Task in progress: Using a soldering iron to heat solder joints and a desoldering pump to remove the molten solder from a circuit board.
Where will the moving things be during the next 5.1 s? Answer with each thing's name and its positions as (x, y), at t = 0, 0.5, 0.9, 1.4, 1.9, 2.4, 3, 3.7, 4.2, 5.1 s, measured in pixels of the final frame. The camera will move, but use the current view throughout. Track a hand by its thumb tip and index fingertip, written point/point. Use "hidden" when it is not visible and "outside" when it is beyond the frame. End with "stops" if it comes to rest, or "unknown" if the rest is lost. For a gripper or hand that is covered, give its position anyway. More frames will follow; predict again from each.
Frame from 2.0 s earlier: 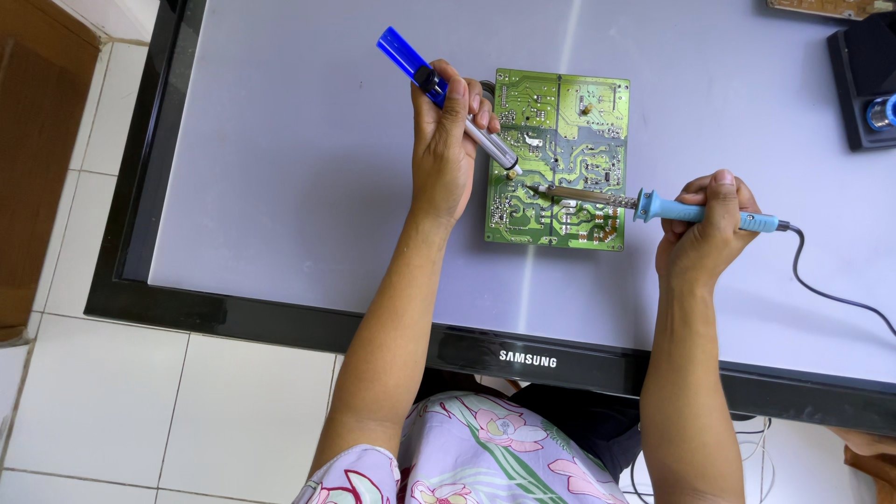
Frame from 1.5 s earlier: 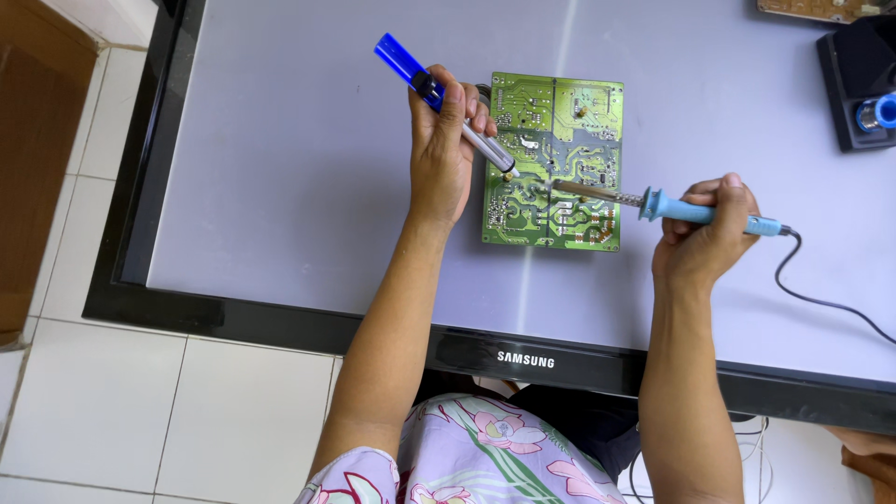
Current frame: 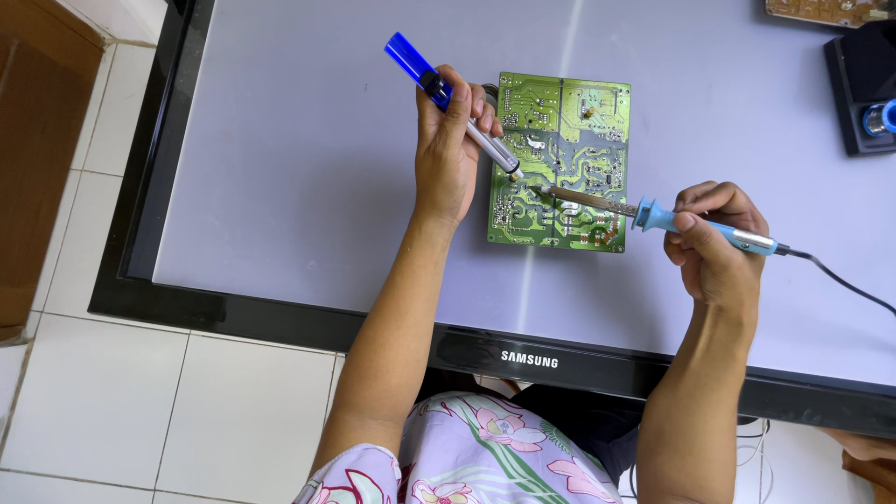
blue and silver desoldering pump: (455, 108) (450, 108) (455, 111) (457, 112) (457, 113) (458, 115) (460, 117) (463, 119) stops
light blue soldering iron: (658, 217) (665, 203) (675, 160) (657, 166) (661, 171) (662, 173) (663, 179) (662, 181) (662, 182) (715, 178)
left hand: (463, 88)/(461, 83) (454, 86)/(455, 83) (458, 90)/(459, 87) (459, 90)/(460, 88) (460, 91)/(461, 90) (460, 93)/(461, 91) (463, 96)/(461, 96) (467, 99)/(465, 98) (470, 99)/(468, 98) (482, 104)/(472, 103)
right hand: (676, 217)/(693, 219) (705, 193)/(699, 197) (723, 143)/(725, 155) (704, 146)/(710, 159) (707, 155)/(713, 165) (707, 162)/(714, 167) (708, 161)/(722, 172) (709, 165)/(723, 177) (706, 167)/(722, 178) (765, 175)/(777, 183)

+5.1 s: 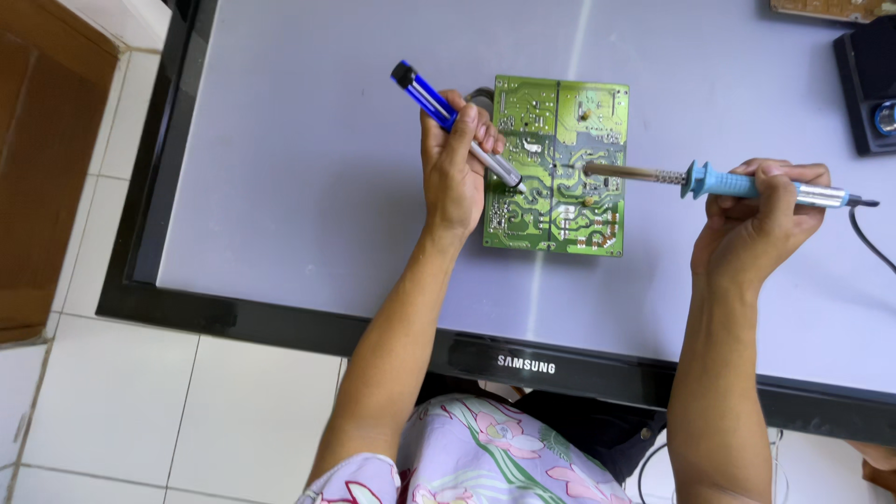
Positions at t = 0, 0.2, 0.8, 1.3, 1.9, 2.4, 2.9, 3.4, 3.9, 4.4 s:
blue and silver desoldering pump: (461, 130) (438, 128) (424, 135) (441, 136) (450, 152) (459, 156) (463, 158) (464, 157) (428, 176) (429, 155)
light blue soldering iron: (714, 182) (694, 183) (690, 189) (682, 196) (666, 202) stops
left hand: (474, 111)/(464, 110) (422, 101)/(431, 104) (400, 111)/(420, 106) (436, 115)/(441, 104) (435, 135)/(453, 132) (444, 139)/(459, 144) (448, 139)/(467, 147) (452, 140)/(468, 144) (333, 158)/(416, 193) (394, 132)/(416, 135)
right hand: (765, 179)/(777, 187) (746, 174)/(755, 185) (741, 173)/(747, 183) (732, 173)/(744, 185) (718, 174)/(726, 200) (715, 177)/(722, 202) stops

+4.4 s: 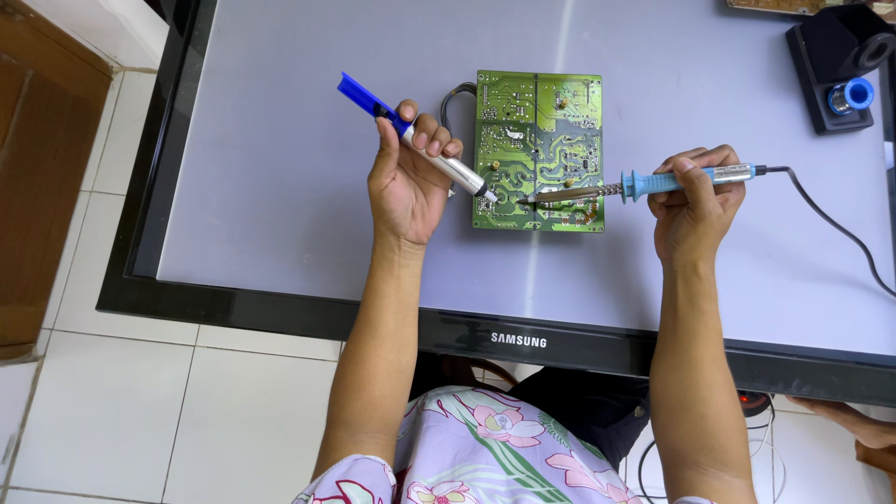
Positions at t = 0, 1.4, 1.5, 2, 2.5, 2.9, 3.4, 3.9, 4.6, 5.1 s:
blue and silver desoldering pump: (417, 140) (442, 142) (443, 141) (446, 142) stops
left hand: (384, 118)/(404, 122) (428, 124)/(442, 127) (429, 124)/(443, 129) (431, 124)/(447, 129) (435, 125)/(448, 130) (439, 125)/(452, 131) (429, 123)/(444, 128) (435, 125)/(448, 129) stops

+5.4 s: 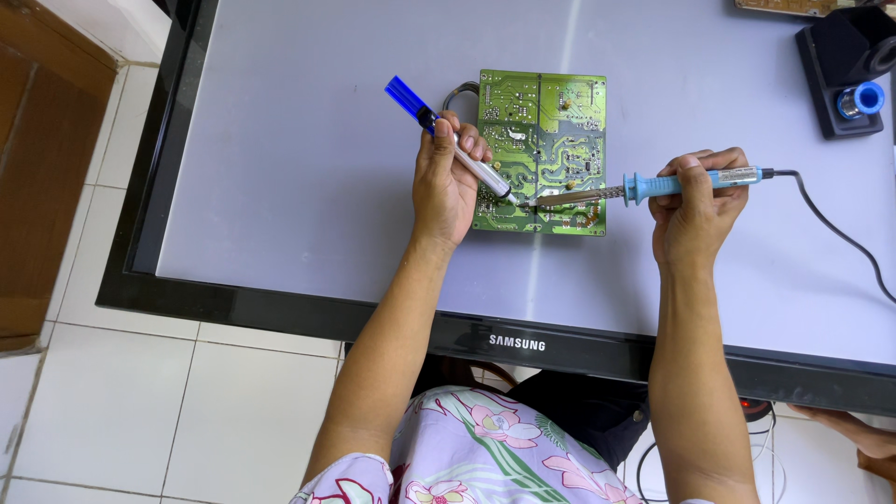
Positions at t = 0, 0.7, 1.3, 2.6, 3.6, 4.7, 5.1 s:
blue and silver desoldering pump: (454, 141) (450, 141) (424, 154) (424, 128) stops
light blue soldering iron: (645, 188) (676, 190) (658, 188) stops
left hand: (442, 125)/(454, 130) (434, 121)/(450, 127) (357, 125)/(407, 167) (422, 115)/(417, 105) (423, 116)/(426, 106) (425, 111)/(430, 124) (427, 112)/(432, 122)
right hand: (685, 157)/(701, 175) (731, 162)/(733, 185) (709, 157)/(717, 182) (707, 156)/(710, 181) stops

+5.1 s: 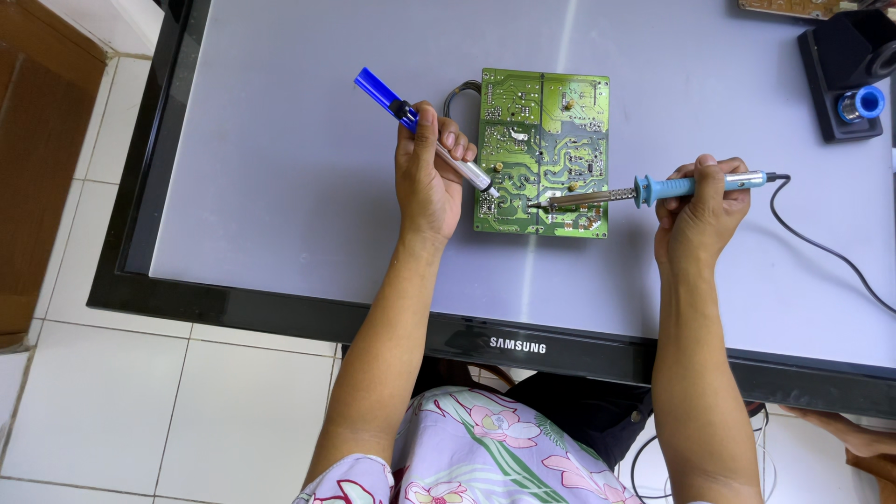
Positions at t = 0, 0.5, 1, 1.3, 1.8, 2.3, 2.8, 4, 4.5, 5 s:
blue and silver desoldering pump: (428, 134) (431, 137) (435, 137) (437, 136) (445, 117) (449, 132) (413, 126) (464, 126) stops
left hand: (429, 112)/(433, 121) (433, 113)/(435, 120) (434, 114)/(439, 121) (437, 112)/(442, 120) (439, 84)/(462, 108) (416, 99)/(462, 152) (360, 89)/(401, 113) (468, 104)/(471, 108) stops

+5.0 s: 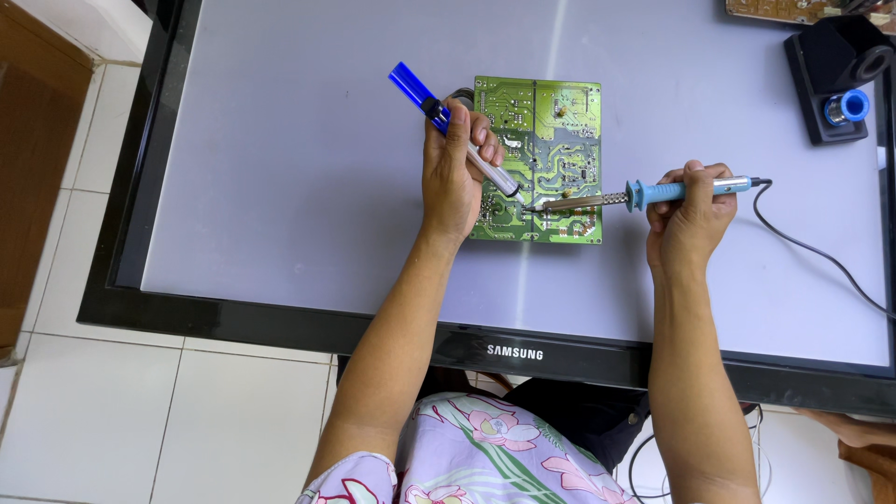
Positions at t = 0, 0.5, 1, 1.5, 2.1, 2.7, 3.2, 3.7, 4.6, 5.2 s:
blue and silver desoldering pump: (459, 134) (457, 136) (459, 138) (457, 139) (461, 141) (463, 142) (467, 139) (415, 148) (449, 145) (456, 148)
light blue soldering iron: (645, 193) (644, 194) (644, 194) (647, 196) (645, 197) (648, 197) (667, 195) (643, 204) stops
left hand: (459, 112)/(466, 120) (457, 112)/(464, 119) (460, 113)/(465, 119) (456, 113)/(462, 121) (462, 115)/(467, 124) (465, 116)/(467, 124) (470, 111)/(474, 122) (334, 112)/(402, 162) (428, 115)/(453, 141) (434, 116)/(459, 140)
right hand: (691, 164)/(696, 190) (692, 164)/(693, 190) (693, 165)/(696, 192) (694, 167)/(700, 193) (693, 168)/(697, 192) (698, 168)/(704, 194) (720, 169)/(724, 199) (690, 170)/(693, 195) (680, 168)/(683, 193) (678, 165)/(684, 189)

